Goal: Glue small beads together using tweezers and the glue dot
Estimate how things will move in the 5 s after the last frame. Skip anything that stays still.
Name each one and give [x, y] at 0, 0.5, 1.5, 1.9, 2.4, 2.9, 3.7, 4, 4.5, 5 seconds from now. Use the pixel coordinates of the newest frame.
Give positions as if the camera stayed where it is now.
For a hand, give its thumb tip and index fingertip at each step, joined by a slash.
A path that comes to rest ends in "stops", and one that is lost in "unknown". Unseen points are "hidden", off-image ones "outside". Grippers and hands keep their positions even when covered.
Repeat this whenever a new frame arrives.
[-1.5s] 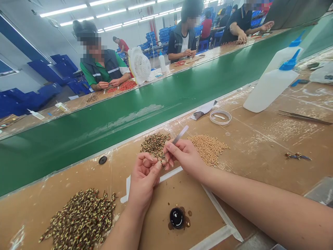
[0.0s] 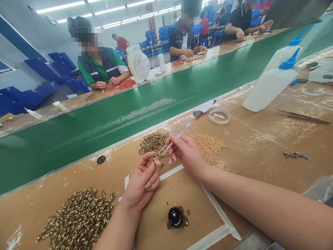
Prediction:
metal tweezers: [176, 138] [181, 133] [183, 129] [180, 132] [173, 149] [172, 147] [173, 146] [174, 146] [170, 151] [167, 189]
small dark and gold bead: [155, 160] [157, 156] [161, 159] [157, 156] [160, 163] [155, 159] [157, 157] [156, 157] [148, 155] [143, 154]
left hand: [155, 163]/[154, 153] [156, 158]/[156, 154] [158, 162]/[163, 159] [156, 159]/[161, 162] [158, 159]/[165, 169] [155, 158]/[159, 166] [156, 156]/[160, 164] [155, 156]/[159, 165] [151, 153]/[155, 162] [145, 150]/[150, 163]
right hand: [169, 135]/[167, 144] [173, 130]/[171, 139] [179, 133]/[188, 140] [172, 135]/[176, 142] [164, 156]/[162, 161] [160, 152]/[160, 155] [160, 153]/[161, 156] [160, 154]/[160, 157] [158, 163]/[165, 167] [164, 216]/[180, 212]

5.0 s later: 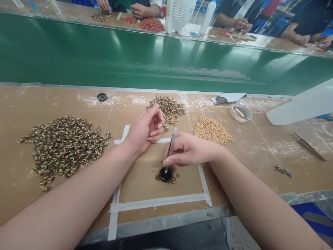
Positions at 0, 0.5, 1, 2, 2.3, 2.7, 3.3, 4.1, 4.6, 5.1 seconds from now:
metal tweezers: [171, 148] [171, 149] [171, 150] [203, 113] [200, 113] [202, 107] [194, 107] [188, 106] stops
small dark and gold bead: [158, 106] [160, 107] [161, 107] [169, 120] [95, 124] hidden hidden hidden hidden hidden
small dark and gold bead: hidden hidden hidden hidden hidden [98, 129] [169, 128] [170, 122] stops
left hand: [164, 102]/[160, 119] [166, 104]/[161, 119] [167, 105]/[161, 120] [168, 122]/[167, 124] [97, 123]/[97, 124] [97, 129]/[91, 130] [172, 128]/[165, 128] [172, 123]/[166, 123] stops
right hand: [163, 167]/[175, 170] [162, 171]/[174, 172] [162, 171]/[175, 171] [199, 114]/[193, 129] [201, 108]/[191, 122] [206, 102]/[189, 116] [195, 98]/[183, 113] [183, 101]/[179, 114] [181, 103]/[177, 115] [180, 104]/[176, 115]

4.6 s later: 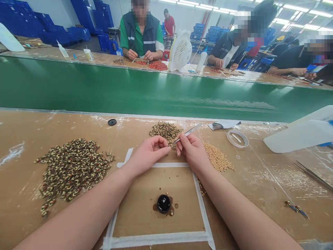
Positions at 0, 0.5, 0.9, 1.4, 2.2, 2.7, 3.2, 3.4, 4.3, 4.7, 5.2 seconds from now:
metal tweezers: [184, 135] [185, 135] [185, 135] [186, 136] [186, 136] [187, 136] [189, 136] [189, 136] [187, 134] [202, 127] [205, 130]
right hand: [180, 132]/[177, 141] [179, 133]/[176, 141] [179, 133]/[176, 142] [179, 134]/[179, 145] [179, 133]/[182, 148] [178, 133]/[183, 150] [181, 133]/[178, 144] [178, 136]/[175, 143] [178, 135]/[178, 142] [191, 129]/[190, 136] [198, 131]/[205, 140]

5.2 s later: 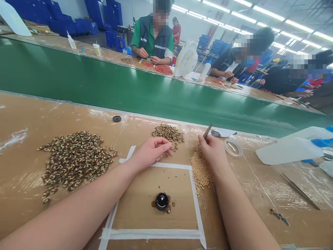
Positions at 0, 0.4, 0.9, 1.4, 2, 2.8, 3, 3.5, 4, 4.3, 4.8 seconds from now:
metal tweezers: [205, 135] [204, 135] [196, 144] [180, 149] [172, 157] [191, 143] [192, 144] [195, 141] [195, 142] [195, 142] [201, 142]
small dark and gold bead: [172, 144] [172, 146] [172, 145] [161, 132] [162, 134] [170, 143] [170, 142] [168, 138] [171, 142] stops
left hand: [172, 144]/[171, 150] [172, 145]/[172, 150] [174, 144]/[173, 152] [164, 130]/[161, 140] [166, 132]/[163, 142] [172, 140]/[170, 148] [172, 139]/[169, 147] [173, 139]/[166, 146] [174, 141]/[166, 150] stops
right hand: [198, 136]/[204, 146] [196, 135]/[199, 144] [181, 144]/[179, 150] [172, 151]/[168, 154] [163, 159]/[161, 162] [182, 142]/[180, 144] [182, 142]/[180, 142] [189, 139]/[181, 140] [191, 139]/[183, 142] [191, 139]/[182, 143] [196, 137]/[187, 141]

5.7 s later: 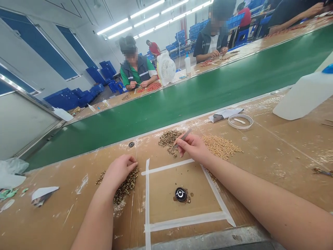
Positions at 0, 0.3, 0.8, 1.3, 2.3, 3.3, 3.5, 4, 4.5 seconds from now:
metal tweezers: [182, 140] [178, 151] [175, 168] [175, 170] [182, 142] [185, 134] [186, 134] [185, 135] [183, 137]
small dark and gold bead: hidden [168, 146] [174, 146] [174, 144] [177, 148] stops
left hand: [137, 162]/[136, 165] [167, 148]/[166, 148] [173, 147]/[173, 146] [173, 145]/[173, 144] [178, 150]/[177, 148] [177, 149]/[175, 144] stops
right hand: [175, 139]/[176, 147] [172, 152]/[176, 159] [170, 176]/[178, 179] [171, 179]/[179, 180] [178, 140]/[180, 147] [179, 134]/[184, 141] [179, 133]/[184, 140] [178, 134]/[183, 141] [176, 135]/[181, 142]

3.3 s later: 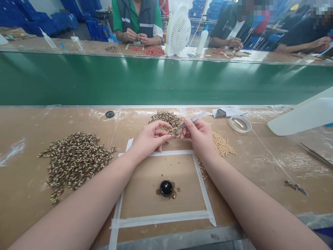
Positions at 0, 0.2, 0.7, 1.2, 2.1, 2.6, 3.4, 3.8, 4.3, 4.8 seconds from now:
metal tweezers: [190, 121] [191, 121] [190, 121] [189, 123] [188, 123] [189, 122] [201, 118] [193, 122] [195, 123] [191, 125]
left hand: [173, 136]/[169, 128] [173, 136]/[169, 128] [173, 135]/[168, 130] [173, 137]/[168, 131] [171, 137]/[166, 132] [172, 137]/[165, 131] [167, 138]/[169, 135] [167, 137]/[169, 133] [172, 132]/[172, 140] [173, 132]/[173, 143]
right hand: [183, 118]/[184, 128] [183, 117]/[184, 127] [182, 118]/[183, 128] [181, 119]/[182, 129] [180, 120]/[183, 133] [180, 120]/[184, 132] [194, 113]/[196, 126] [186, 119]/[199, 132] [189, 115]/[190, 130] [186, 119]/[180, 130]

